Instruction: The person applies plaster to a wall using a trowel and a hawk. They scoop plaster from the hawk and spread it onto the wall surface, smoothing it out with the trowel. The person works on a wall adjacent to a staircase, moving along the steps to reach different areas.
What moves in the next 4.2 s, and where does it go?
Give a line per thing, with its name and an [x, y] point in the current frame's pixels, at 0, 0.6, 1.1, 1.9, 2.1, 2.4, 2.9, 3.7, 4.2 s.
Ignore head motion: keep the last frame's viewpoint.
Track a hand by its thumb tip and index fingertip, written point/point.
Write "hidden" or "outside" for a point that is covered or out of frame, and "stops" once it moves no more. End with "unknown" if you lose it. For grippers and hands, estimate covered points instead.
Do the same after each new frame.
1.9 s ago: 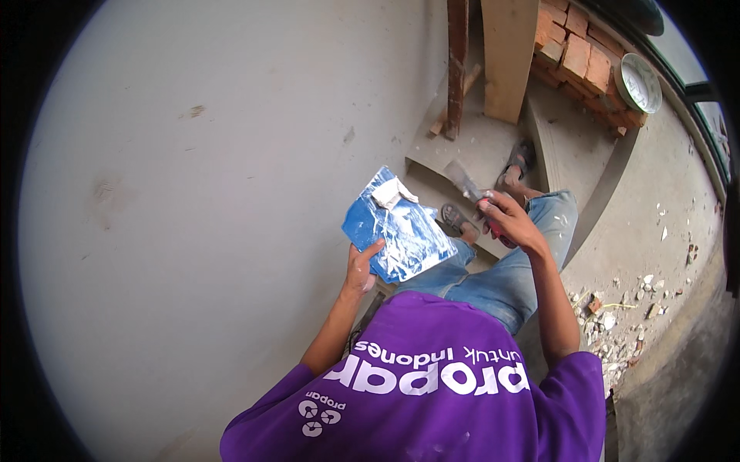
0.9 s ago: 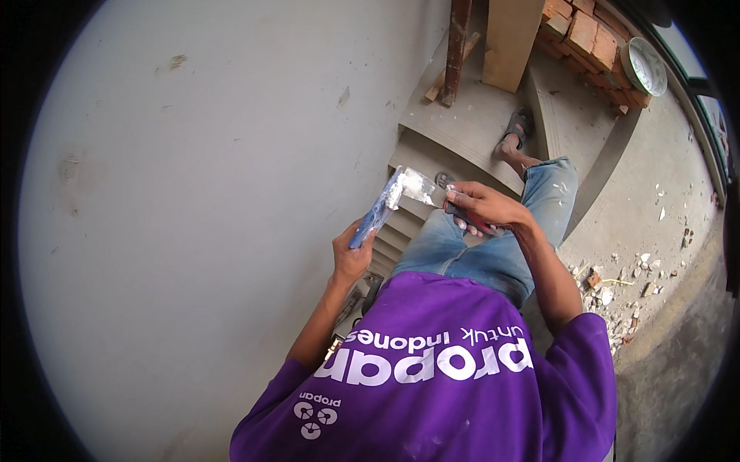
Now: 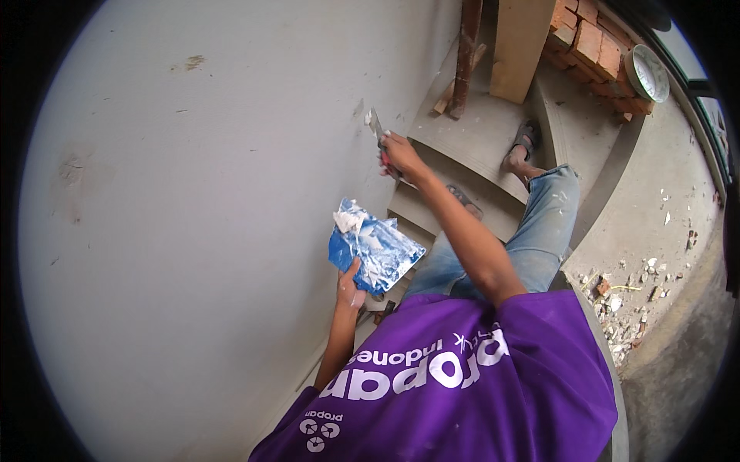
large blue plaster hawk plate: [372, 246] [360, 262] stops
putty knife with red and black handle: [380, 139] [358, 153] [345, 142] [352, 164] [368, 150] [363, 184] [360, 171] [361, 142] [353, 122]
left hand: [359, 260]/[357, 244] [347, 271]/[353, 259] unknown
right hand: [381, 138]/[377, 142] [358, 158]/[357, 149] [347, 142]/[345, 140] [355, 164]/[352, 162] [361, 151]/[359, 150] [361, 181]/[360, 174] [365, 177]/[361, 167] [369, 156]/[366, 142] [345, 135]/[347, 126]

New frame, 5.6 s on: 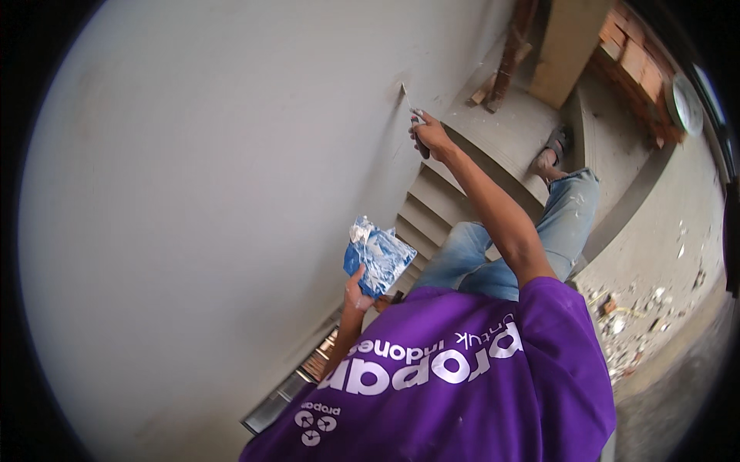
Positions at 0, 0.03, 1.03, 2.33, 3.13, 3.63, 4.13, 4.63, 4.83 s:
large blue plaster hawk plate: [377, 255] [376, 256] [366, 250] [370, 240] [375, 242] [380, 239] [380, 239] [362, 229] [368, 200]
putty knife with red and black handle: [413, 117] [409, 122] [438, 176] [386, 169] [367, 181] [374, 182] [337, 202] [347, 169] [363, 170]
left hand: [364, 264]/[372, 254] [364, 264]/[373, 254] [372, 266]/[366, 251] [366, 259]/[366, 239] [367, 261]/[373, 241] [365, 254]/[365, 236] [364, 249]/[371, 227] [345, 232]/[361, 222] [359, 208]/[368, 204]
right hand: [414, 127]/[410, 119] [413, 133]/[408, 125] [440, 167]/[434, 178] [392, 161]/[386, 167] [369, 178]/[363, 180] [388, 176]/[371, 185] [367, 212]/[346, 202] [378, 191]/[351, 179] [384, 180]/[356, 173]

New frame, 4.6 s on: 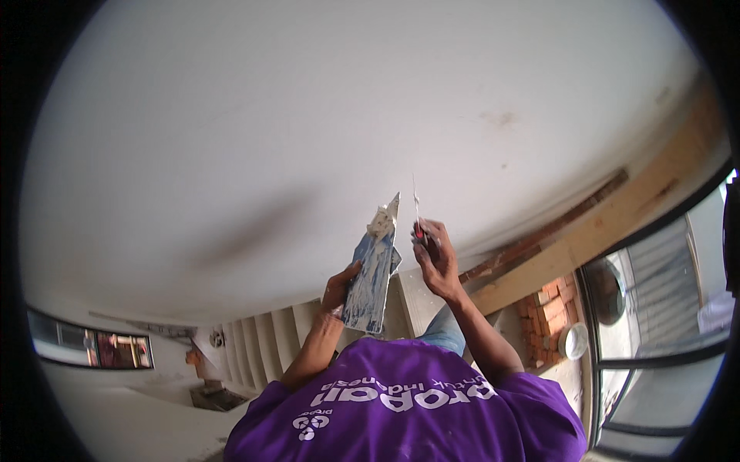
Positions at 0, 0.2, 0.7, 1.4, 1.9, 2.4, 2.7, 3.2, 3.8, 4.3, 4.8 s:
large blue plaster hawk plate: [372, 268] [389, 253] [424, 261] [461, 276] [547, 310] [608, 349] [609, 374] [604, 404] [626, 379] [607, 379] [606, 402]
putty knife with red and black handle: [417, 217] [418, 229] [458, 299] [476, 297] hidden hidden hidden hidden [649, 375] [625, 397] [624, 408]
small blue plastic scraper: [394, 260] hidden hidden hidden hidden hidden [618, 396] [587, 431] [585, 440] [602, 435] [578, 404]
left hand: [356, 259]/[375, 263] [374, 253]/[388, 255] [413, 250]/[427, 250] [454, 265]/[457, 273] [545, 297]/[544, 303] [614, 334]/[605, 339] [618, 355]/[607, 363] [623, 385]/[609, 395] [636, 366]/[629, 369] [625, 367]/[615, 378] [611, 385]/[606, 395]
right hand: [417, 250]/[417, 225] [419, 248]/[418, 226] [466, 311]/[465, 304] [463, 300]/[469, 292] [523, 320]/[540, 317] [590, 364]/[592, 361] [594, 381]/[595, 380] [578, 425]/[574, 423] [582, 441]/[574, 452] [598, 434]/[592, 441] [578, 404]/[566, 415]

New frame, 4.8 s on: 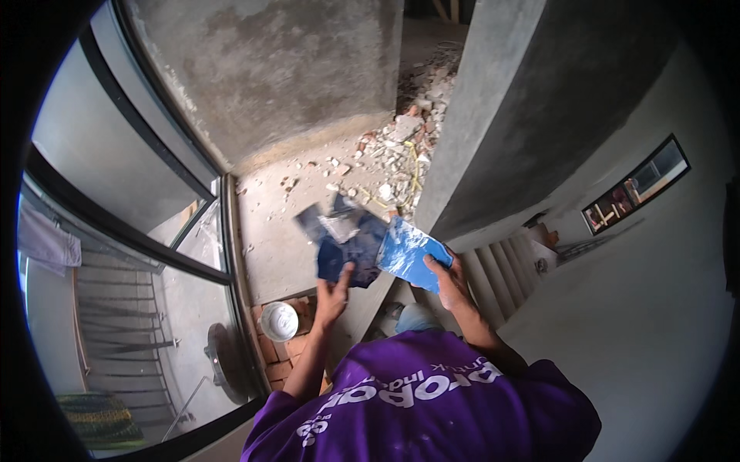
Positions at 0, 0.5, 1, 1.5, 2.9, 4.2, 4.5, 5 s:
large blue plaster hawk plate: [350, 243] [366, 262] [380, 291] [371, 296] [371, 292] [367, 290] [361, 282] [360, 298]
putty knife with red and black handle: [312, 223] [353, 248] [352, 257] hidden hidden hidden hidden hidden
small blue plastic scraper: [413, 254] [422, 242] [466, 214] [522, 118] [521, 145] [512, 175] [444, 259] [455, 222]
left hand: [350, 265]/[342, 253] [357, 285]/[357, 263] [370, 305]/[363, 293] [357, 305]/[356, 289] [352, 293]/[357, 283] [348, 291]/[353, 284] [340, 290]/[348, 283] [341, 301]/[347, 296]
right hand: [426, 255]/[425, 244] [435, 241]/[430, 233] [482, 228]/[481, 212] [510, 152]/[522, 131] [528, 176]/[525, 150] [517, 200]/[511, 183] [437, 269]/[435, 258] [466, 237]/[457, 227]

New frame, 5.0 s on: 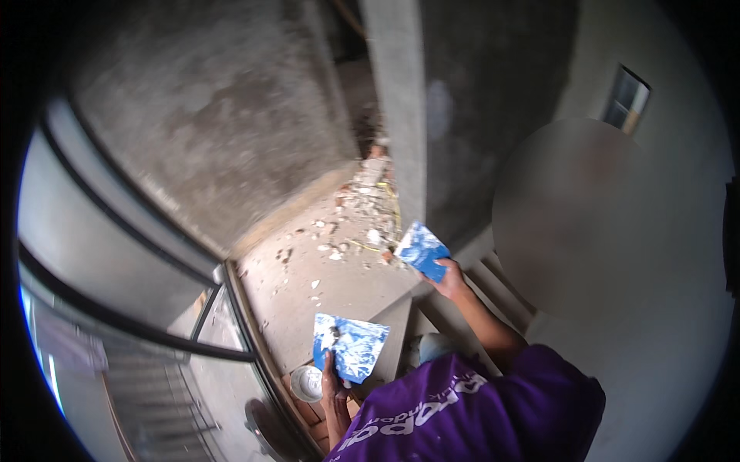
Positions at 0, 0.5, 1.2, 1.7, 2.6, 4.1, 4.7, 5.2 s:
large blue plaster hawk plate: [348, 345] [345, 347] [346, 342] [324, 357] [344, 350] [435, 313] [450, 304] [454, 302]
small blue plastic scraper: [423, 251] [404, 287] [362, 339] [397, 319] [433, 254] [520, 373] outside hidden
left hand: [329, 352]/[337, 346] [328, 358]/[332, 348] [343, 360]/[344, 352] [313, 374]/[321, 372] [326, 363]/[330, 352] [423, 288]/[432, 294] [444, 278]/[460, 286] [451, 275]/[468, 281]
right hand: [437, 263]/[427, 255] [420, 289]/[414, 286] [389, 333]/[364, 340] [412, 314]/[404, 313] [443, 255]/[441, 253] [508, 389]/[512, 381] outside unknown

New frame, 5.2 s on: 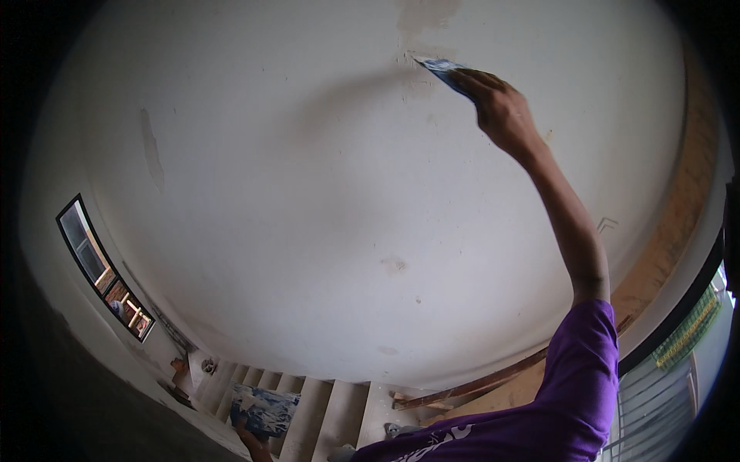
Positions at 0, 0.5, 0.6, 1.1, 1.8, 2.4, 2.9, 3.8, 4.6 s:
large blue plaster hawk plate: [264, 410] [265, 406] [262, 406] [274, 398] [276, 398] [285, 398] [280, 394] [280, 396] [271, 397]
small blue plastic scraper: [445, 73] [426, 108] [471, 57] [364, 74] [394, 7] outside outside outside outside
left hand: [241, 418]/[241, 404] [245, 412]/[248, 399] [243, 412]/[247, 398] [251, 405]/[257, 392] [254, 401]/[263, 388] [256, 398]/[266, 387] [254, 395]/[264, 381] stops
right hand: [478, 88]/[453, 68] [450, 127]/[441, 106] [477, 72]/[475, 61] [384, 94]/[367, 76] [428, 13]/outside outside outside outside outside

